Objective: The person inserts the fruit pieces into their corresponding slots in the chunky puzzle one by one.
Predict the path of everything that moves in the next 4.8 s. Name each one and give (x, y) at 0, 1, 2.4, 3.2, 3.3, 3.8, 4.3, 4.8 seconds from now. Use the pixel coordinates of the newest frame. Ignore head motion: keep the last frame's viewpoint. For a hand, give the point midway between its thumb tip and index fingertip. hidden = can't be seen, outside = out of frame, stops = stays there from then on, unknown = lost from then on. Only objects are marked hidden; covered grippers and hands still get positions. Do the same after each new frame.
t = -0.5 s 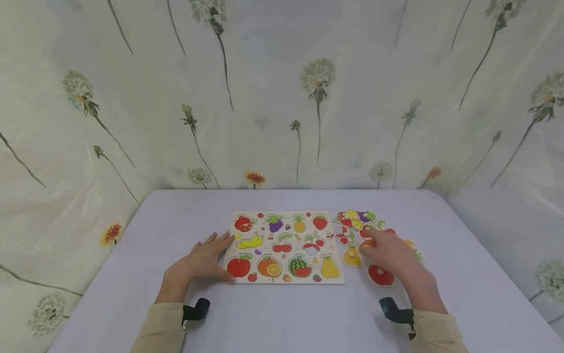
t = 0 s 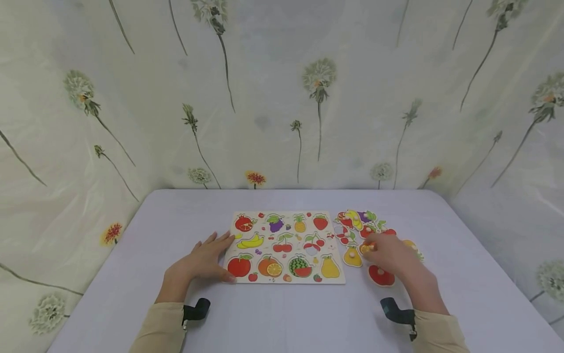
yellow pear puzzle piece: (352, 257) (352, 257) (349, 258) (341, 258) (340, 258) (334, 262) (330, 265) (329, 266)
right hand: (371, 249) (354, 250) (353, 252) (345, 253) (344, 254) (337, 258) (334, 262) (331, 264)

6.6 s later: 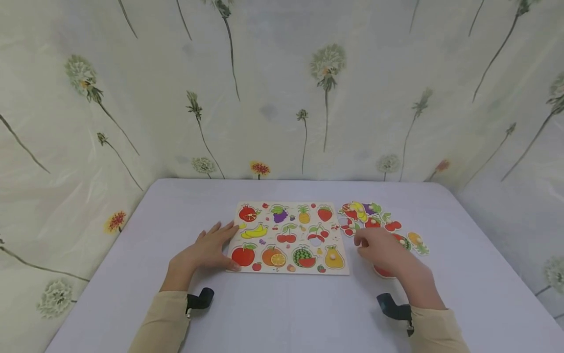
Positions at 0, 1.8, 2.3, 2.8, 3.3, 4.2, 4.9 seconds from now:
red apple puzzle piece: (384, 270) (384, 266) (371, 258) (352, 253) (334, 247) (297, 245) (271, 246)
right hand: (362, 247) (387, 260) (375, 255) (357, 250) (339, 245) (308, 242) (286, 244)

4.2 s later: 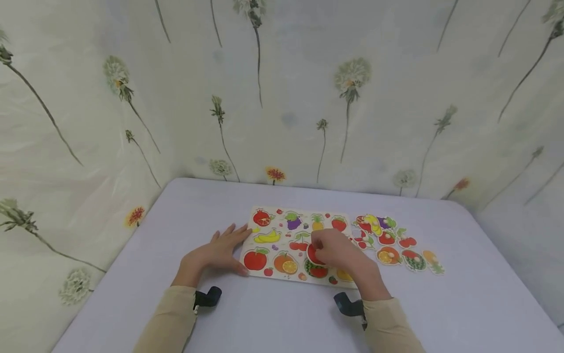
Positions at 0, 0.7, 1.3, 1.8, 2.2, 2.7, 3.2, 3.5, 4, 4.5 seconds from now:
red apple puzzle piece: (317, 254) (294, 253) (278, 254) (269, 255) (263, 259) (257, 259) (252, 258) stops
right hand: (322, 251) (300, 251) (283, 251) (275, 252) (269, 255) (262, 255) stops

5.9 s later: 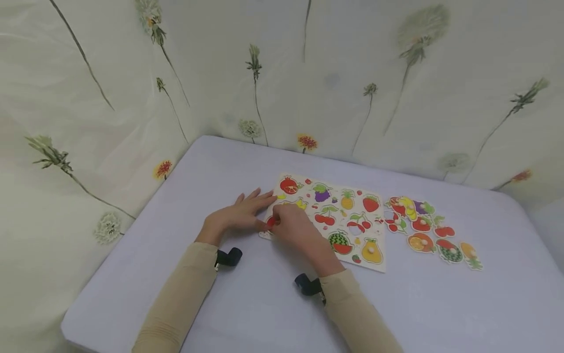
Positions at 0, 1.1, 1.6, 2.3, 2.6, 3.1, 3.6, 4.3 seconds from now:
right hand: (283, 224) (282, 223) (288, 224) (288, 226) (288, 226) (303, 227) (321, 229) (352, 221)

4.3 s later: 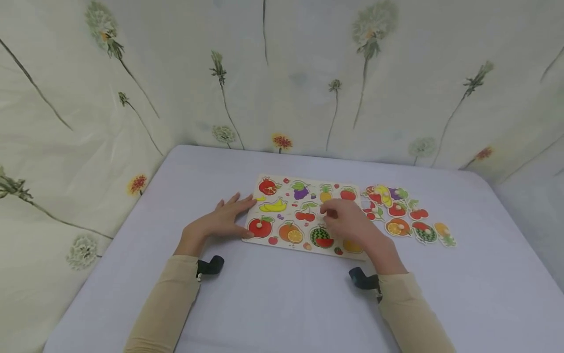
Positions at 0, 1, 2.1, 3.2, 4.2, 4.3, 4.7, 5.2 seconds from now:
orange fruit puzzle piece: (397, 227) (397, 227) (397, 227) (397, 230) (375, 220) (372, 220) (357, 221) (340, 221)
right hand: (331, 216) (380, 212) (404, 227) (400, 225) (380, 218) (375, 218) (362, 219) (347, 220)

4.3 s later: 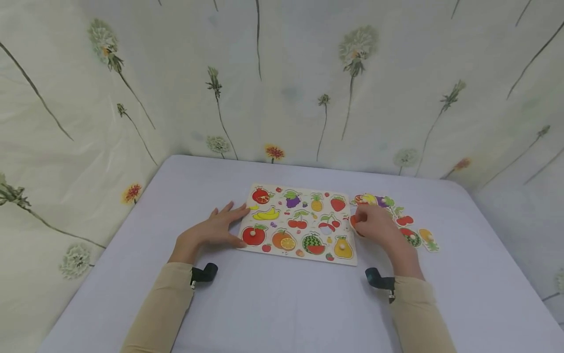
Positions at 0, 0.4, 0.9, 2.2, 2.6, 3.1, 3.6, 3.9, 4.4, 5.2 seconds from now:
orange fruit puzzle piece: (360, 225) (347, 226) (332, 225) (298, 233) (287, 236) (281, 237) stops
right hand: (364, 223) (352, 225) (337, 226) (304, 234) (296, 235) (288, 236) stops

